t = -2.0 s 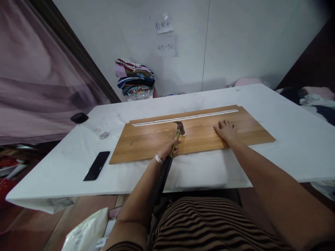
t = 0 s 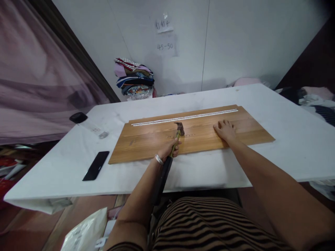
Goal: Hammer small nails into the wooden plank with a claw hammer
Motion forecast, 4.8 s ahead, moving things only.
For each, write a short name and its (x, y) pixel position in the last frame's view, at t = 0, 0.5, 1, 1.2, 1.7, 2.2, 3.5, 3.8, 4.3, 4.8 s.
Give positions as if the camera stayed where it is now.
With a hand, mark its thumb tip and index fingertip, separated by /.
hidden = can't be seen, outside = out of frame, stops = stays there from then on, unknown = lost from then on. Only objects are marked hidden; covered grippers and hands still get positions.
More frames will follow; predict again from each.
claw hammer with black and yellow handle: (170, 158) (170, 158) (170, 157) (170, 158) (170, 157) (170, 156) (200, 154) (200, 157) (196, 157) (196, 156)
left hand: (181, 136)/(179, 143) (180, 135)/(179, 143) (179, 136)/(179, 143) (180, 136)/(179, 143) (179, 136)/(179, 143) (180, 134)/(179, 141) (166, 137)/(163, 133) stops
right hand: (215, 125)/(218, 125) (215, 125)/(218, 125) (215, 125)/(217, 125) (215, 125)/(217, 125) (214, 125)/(217, 126) (214, 125)/(217, 125) (186, 144)/(189, 145) (186, 147)/(189, 149) stops

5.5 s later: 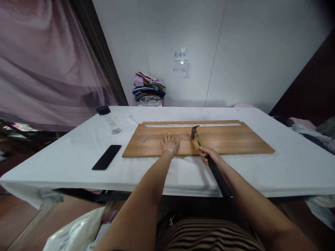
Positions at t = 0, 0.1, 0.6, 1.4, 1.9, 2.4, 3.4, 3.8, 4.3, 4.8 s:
claw hammer with black and yellow handle: (207, 156) (208, 156) (208, 156) (209, 156) (209, 156) (209, 156) (208, 157) (209, 158) (208, 158) (215, 158)

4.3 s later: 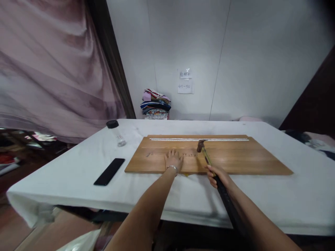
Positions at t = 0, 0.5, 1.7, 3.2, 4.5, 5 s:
claw hammer with black and yellow handle: (216, 178) (225, 179) (218, 178) (218, 177) (218, 177) (215, 178)

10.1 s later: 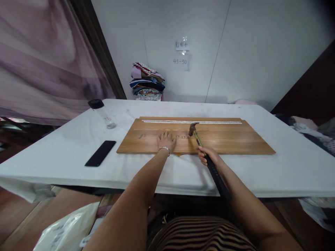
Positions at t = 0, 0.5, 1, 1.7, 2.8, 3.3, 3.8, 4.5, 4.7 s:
claw hammer with black and yellow handle: (207, 157) (207, 156) (207, 156) (207, 156) (204, 156) (204, 155) (178, 154) (169, 157) (173, 155)
left hand: (175, 137)/(172, 135) (175, 137)/(172, 135) (175, 137)/(172, 135) (174, 137)/(171, 135) (175, 137)/(172, 135) (171, 135)/(172, 136) (185, 132)/(185, 139) (182, 137)/(183, 143) (185, 136)/(185, 143)

